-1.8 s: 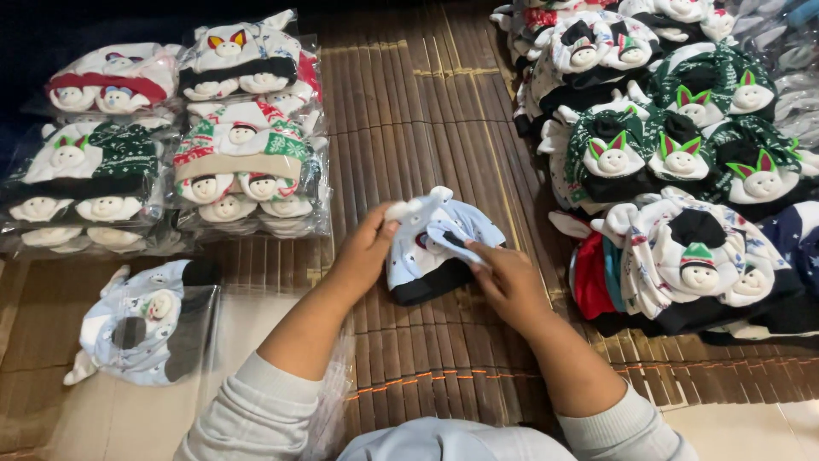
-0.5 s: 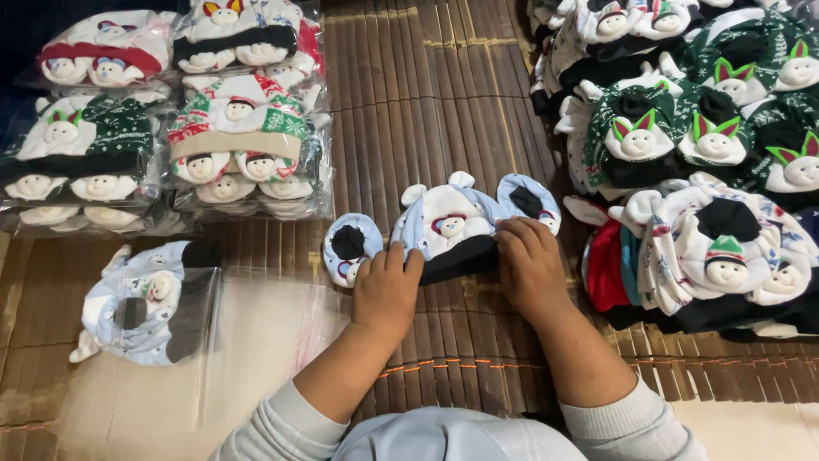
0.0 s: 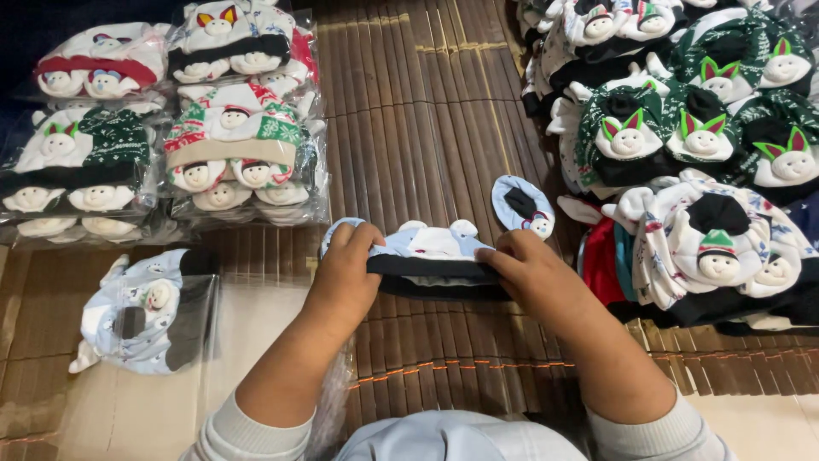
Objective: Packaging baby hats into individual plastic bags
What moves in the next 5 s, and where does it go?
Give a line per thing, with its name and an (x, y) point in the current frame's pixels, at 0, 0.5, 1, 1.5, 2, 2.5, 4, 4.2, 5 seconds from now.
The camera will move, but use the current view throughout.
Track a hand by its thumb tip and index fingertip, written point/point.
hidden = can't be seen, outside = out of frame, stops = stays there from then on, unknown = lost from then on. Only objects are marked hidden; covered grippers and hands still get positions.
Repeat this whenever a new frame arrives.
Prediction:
light blue baby hat with white ears and black brim: (433, 260) (441, 213) (438, 239) (450, 252) (450, 252) (450, 252) (450, 252) (450, 252) (454, 241)
light blue baby bootie: (522, 207) (522, 207) (522, 207) (522, 207) (522, 207) (522, 207) (526, 201) (522, 197) (439, 272)
left hand: (371, 267)/(378, 245) (357, 224)/(363, 190) (391, 257)/(420, 239) (418, 282)/(428, 244) (446, 255)/(434, 214) (486, 231)/(457, 210) (432, 294)/(460, 248) (439, 293)/(454, 259) (440, 261)/(440, 247)
right hand: (494, 271)/(480, 251) (527, 215)/(507, 191) (507, 268)/(487, 250) (488, 288)/(478, 258) (454, 309)/(451, 303) (449, 312)/(455, 309) (525, 240)/(512, 211) (533, 229)/(521, 203) (452, 307)/(427, 295)

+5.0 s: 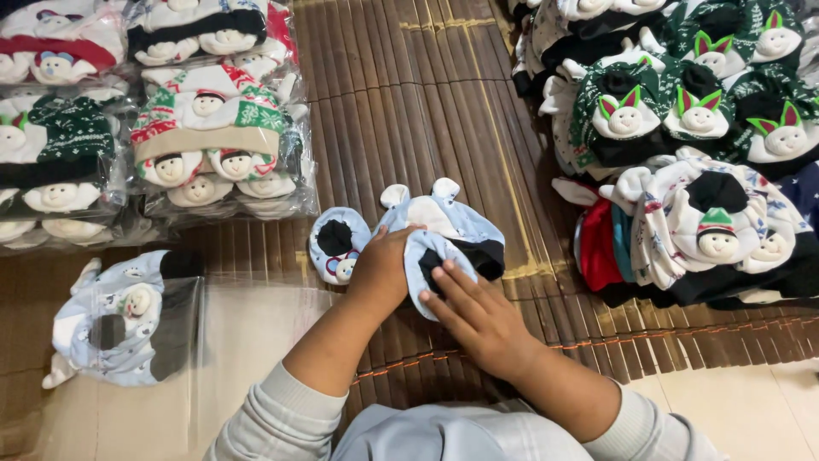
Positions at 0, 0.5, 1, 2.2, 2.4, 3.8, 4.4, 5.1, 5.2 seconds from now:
light blue baby bootie: (435, 271) (457, 269) (474, 277) stops
light blue baby bootie: (339, 245) (339, 245) (339, 245) (339, 245) (339, 245) (341, 232) (475, 200) (462, 225) (461, 225)
left hand: (428, 251)/(427, 236) (452, 252)/(452, 227) (445, 251)/(467, 231) (433, 254)/(457, 228) (432, 255)/(456, 227) (455, 274)/(460, 229) (431, 263)/(453, 234) (426, 266)/(441, 245) (422, 263)/(436, 237)
right hand: (444, 301)/(417, 290) (471, 276)/(463, 262) (486, 282)/(484, 271) (496, 272)/(492, 262) (484, 280)/(479, 269) (354, 260)/(354, 239) (523, 187)/(501, 188) (462, 263)/(447, 230) (462, 261)/(447, 230)

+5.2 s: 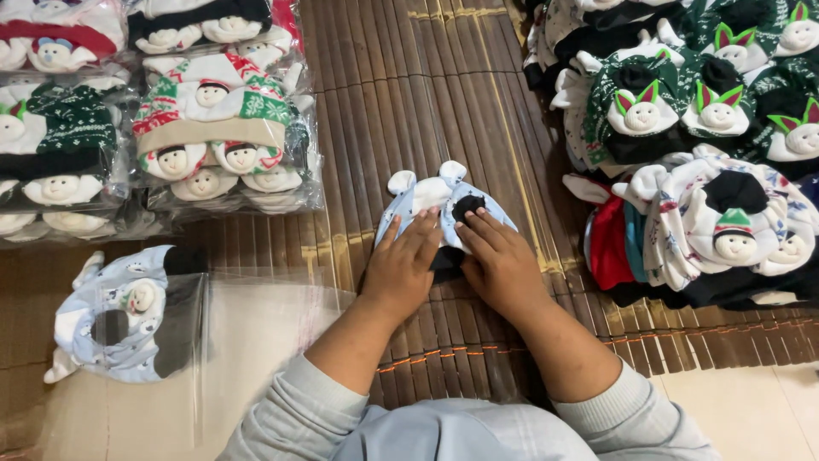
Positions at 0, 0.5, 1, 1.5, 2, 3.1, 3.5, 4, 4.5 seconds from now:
light blue baby bootie: (470, 218) (499, 202) (424, 252) (415, 266) (414, 265) (423, 278) stops
left hand: (428, 256)/(443, 230) (418, 253)/(414, 240) (400, 225)/(404, 218) (405, 243)/(409, 228) (405, 245)/(408, 225) (394, 266)/(403, 245) (395, 260)/(410, 254) (402, 278)/(410, 249) (429, 233)/(421, 187)
right hand: (469, 254)/(454, 223) (515, 219)/(515, 193) (419, 278)/(401, 253) (419, 292)/(417, 266) (388, 304)/(402, 262) (487, 266)/(480, 247) (503, 256)/(506, 253) (504, 264)/(506, 255) (437, 231)/(434, 193)

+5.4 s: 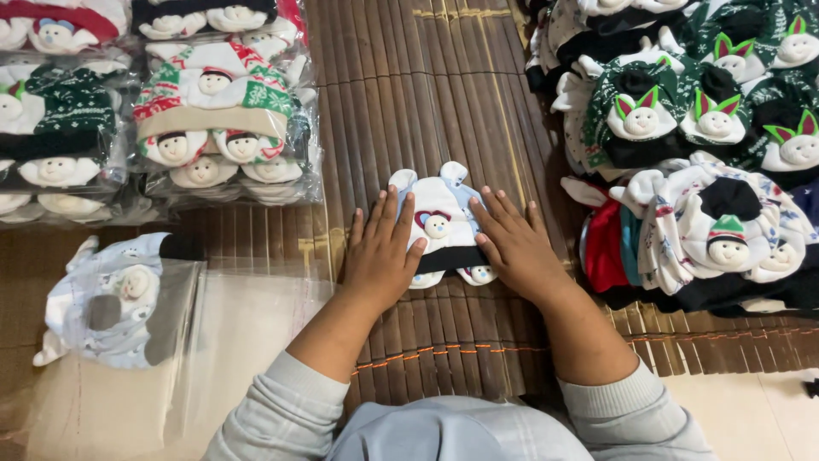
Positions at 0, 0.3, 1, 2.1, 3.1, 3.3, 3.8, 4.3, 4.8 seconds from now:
clear plastic bag: (118, 348) (118, 348) (126, 369) (131, 379) (118, 381) (122, 379) (230, 357) (264, 342) (336, 316)
left hand: (423, 240)/(411, 194) (423, 236)/(404, 186) (100, 406)/(45, 408) (153, 413)/(137, 384) (145, 410)/(22, 442) (139, 423)/(52, 416) (251, 401)/(261, 371) (223, 342)/(211, 303) (256, 345)/(231, 302)
right hand: (479, 239)/(471, 201) (484, 237)/(474, 201) (478, 236)/(470, 203) (448, 246)/(441, 207) (306, 358)/(273, 332) (301, 358)/(274, 333) (311, 343)/(255, 293) (309, 300)/(298, 291) (387, 276)/(377, 268)

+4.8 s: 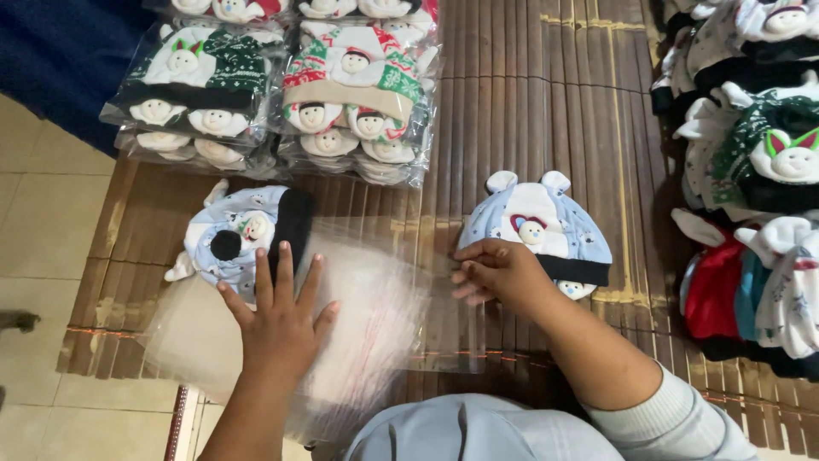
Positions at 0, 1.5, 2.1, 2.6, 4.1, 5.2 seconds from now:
light blue baby hat with white ears and black brim: (534, 230) (616, 247) (623, 244) (636, 239) (704, 228) (702, 227)
light blue baby bootie: (575, 288) (669, 284) hidden hidden hidden hidden
clear plastic bag: (409, 295) (462, 268) (471, 267) (470, 270) (531, 203) (534, 177)
left hand: (332, 305)/(320, 259) (480, 319)/(511, 273) (533, 339)/(560, 291) (554, 335)/(552, 303) (527, 298)/(560, 269) (521, 255)/(535, 235)
right hand: (467, 266)/(457, 256) (669, 235)/(679, 212) (635, 259)/(657, 196) (571, 281)/(578, 245) (670, 281)/(660, 251) (667, 277)/(669, 244)

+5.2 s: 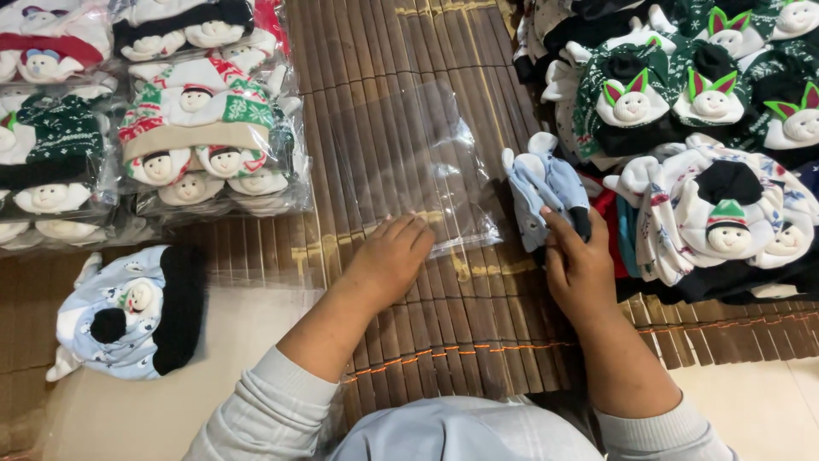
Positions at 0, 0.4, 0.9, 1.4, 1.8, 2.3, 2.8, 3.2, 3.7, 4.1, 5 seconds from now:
light blue baby hat with white ears and black brim: (548, 192) (546, 192) (469, 265) (484, 250) (491, 238) (492, 242) (500, 241) (458, 247) (449, 202) (415, 192) (436, 190)
clear plastic bag: (416, 173) (419, 160) (421, 159) (413, 166) (401, 143) (407, 166) (407, 179) (419, 188) (418, 195) (398, 182) (424, 193)
left hand: (422, 250)/(429, 229) (417, 230)/(421, 212) (412, 237)/(416, 218) (434, 228)/(437, 224) (457, 234)/(450, 236) (445, 233)/(436, 228) (452, 247)/(452, 239) (467, 255)/(464, 249) (495, 267)/(487, 260) (471, 260)/(467, 253) (491, 284)/(492, 266)
right hand: (550, 240)/(541, 210) (536, 238)/(543, 209) (495, 320)/(478, 293) (499, 301)/(483, 269) (505, 295)/(534, 249) (520, 279)/(531, 246) (503, 272)/(545, 239) (499, 293)/(492, 255) (484, 254)/(499, 221) (451, 250)/(455, 201) (470, 254)/(479, 216)

